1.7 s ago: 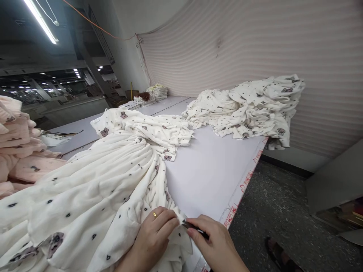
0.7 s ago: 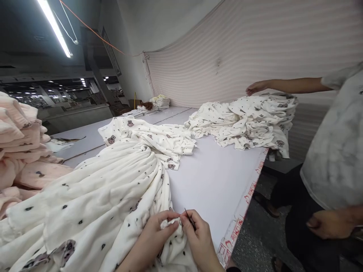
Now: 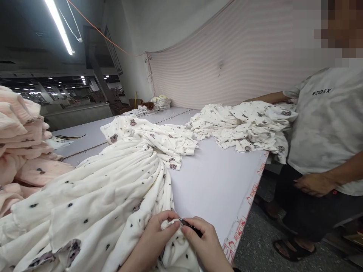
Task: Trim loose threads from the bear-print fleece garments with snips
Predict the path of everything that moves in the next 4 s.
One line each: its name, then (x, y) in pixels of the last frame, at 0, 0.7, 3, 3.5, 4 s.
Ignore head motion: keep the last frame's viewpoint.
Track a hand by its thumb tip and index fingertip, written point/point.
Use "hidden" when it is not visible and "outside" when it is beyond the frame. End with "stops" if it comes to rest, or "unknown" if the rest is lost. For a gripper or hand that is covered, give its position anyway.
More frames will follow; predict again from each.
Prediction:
black thread snips: (191, 227) (182, 237) hidden hidden hidden
bunch of white bear-print fleece garments: (126, 190) (118, 200) (146, 185) (138, 176) (165, 183)
left hand: (179, 221)/(181, 223) (164, 232)/(168, 217) (205, 155)/(200, 153) unknown
right hand: (182, 226)/(178, 224) (177, 240)/(172, 230) unknown

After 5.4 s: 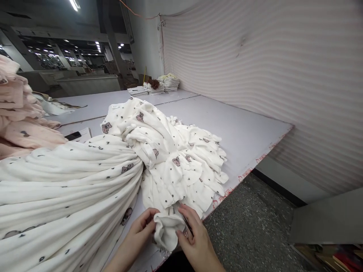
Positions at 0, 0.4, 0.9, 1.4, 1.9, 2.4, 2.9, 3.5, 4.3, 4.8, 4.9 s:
black thread snips: (187, 224) (182, 230) (177, 222) (170, 224) (179, 220) (177, 221) (175, 215) (193, 188) (183, 200) (183, 201) (185, 195)
left hand: (160, 216)/(161, 218) (161, 210)/(161, 211) (160, 222)/(163, 213) (158, 218)/(161, 211) (161, 218)/(162, 217) (166, 221)/(168, 222) (166, 226)/(166, 230) (161, 202)/(166, 203) (160, 201)/(162, 203) (161, 200)/(164, 201) (162, 199)/(164, 201)
right hand: (184, 233)/(178, 212) (169, 231)/(166, 220) (169, 221)/(167, 212) (164, 222)/(160, 218) (170, 221)/(168, 214) (167, 226)/(162, 222) (173, 215)/(169, 220) (187, 189)/(185, 187) (180, 201)/(173, 195) (180, 203)/(175, 191) (179, 199)/(176, 188)

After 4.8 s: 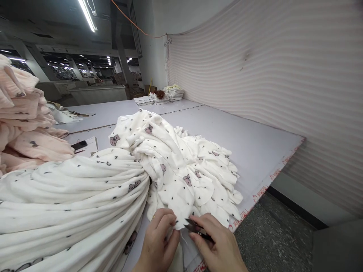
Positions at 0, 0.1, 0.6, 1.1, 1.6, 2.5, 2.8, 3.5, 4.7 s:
black thread snips: (198, 230) (200, 222) (193, 224) (201, 227) (203, 226) (223, 212) (228, 208) (216, 233) (215, 233)
bunch of white bear-print fleece garments: (140, 186) (140, 187) (140, 185) (141, 185) (143, 184) (147, 178) (150, 180) stops
left hand: (172, 227)/(176, 230) (174, 226)/(176, 229) (184, 218)/(184, 220) (187, 219)/(187, 222) (192, 216)/(191, 224) (196, 226)/(193, 203) (189, 214)/(193, 214) (193, 212)/(193, 213) (203, 225)/(203, 228)
right hand: (194, 232)/(188, 216) (193, 226)/(188, 212) (189, 223)/(185, 217) (192, 226)/(187, 217) (195, 225)/(189, 217) unknown

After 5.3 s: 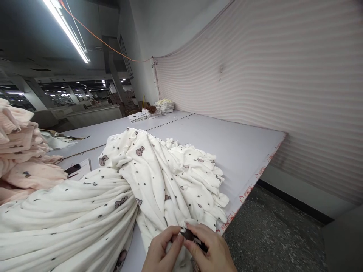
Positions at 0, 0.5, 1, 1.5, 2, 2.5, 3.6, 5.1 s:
black thread snips: (193, 238) (216, 236) (212, 223) (217, 223) (217, 251) (214, 259) (210, 243) (224, 212)
left hand: (183, 234)/(187, 235) (153, 256)/(150, 271) unknown
right hand: (187, 240)/(182, 226) (203, 239)/(198, 228) (204, 223)/(199, 227) (214, 221)/(212, 219) (213, 256)/(205, 248) (212, 260)/(204, 257) (201, 244)/(196, 233) (216, 203)/(214, 215)

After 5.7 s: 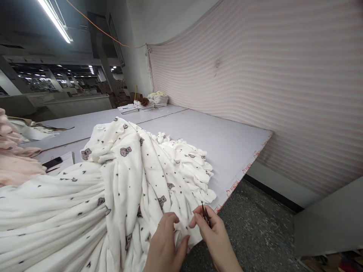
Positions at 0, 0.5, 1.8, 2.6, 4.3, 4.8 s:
black thread snips: (205, 215) (199, 236) (206, 234) (198, 232) (195, 211) (182, 198)
bunch of white bear-print fleece garments: (118, 196) (118, 198) (120, 196) (119, 196) (120, 185) (120, 184)
left hand: (182, 232)/(180, 221) (176, 247)/(179, 235) (175, 231)/(183, 226) (185, 224)/(185, 228) (101, 183)/(108, 182) unknown
right hand: (193, 211)/(192, 216) (192, 237)/(188, 236) (197, 237)/(193, 226) (191, 229)/(187, 226) (187, 207)/(184, 204) (182, 199)/(178, 200)

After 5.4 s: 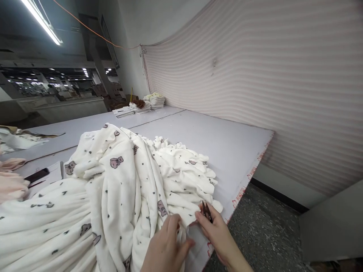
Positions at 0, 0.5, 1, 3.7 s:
black thread snips: (207, 213) (203, 234) (201, 225) (213, 208)
bunch of white bear-print fleece garments: (111, 206) (111, 207) (112, 206) (118, 190)
left hand: (182, 241)/(184, 228) (173, 228)/(179, 227) (175, 225)/(178, 227) unknown
right hand: (196, 210)/(197, 213) (197, 232)/(191, 225) (191, 226)/(191, 220) (208, 204)/(204, 202)

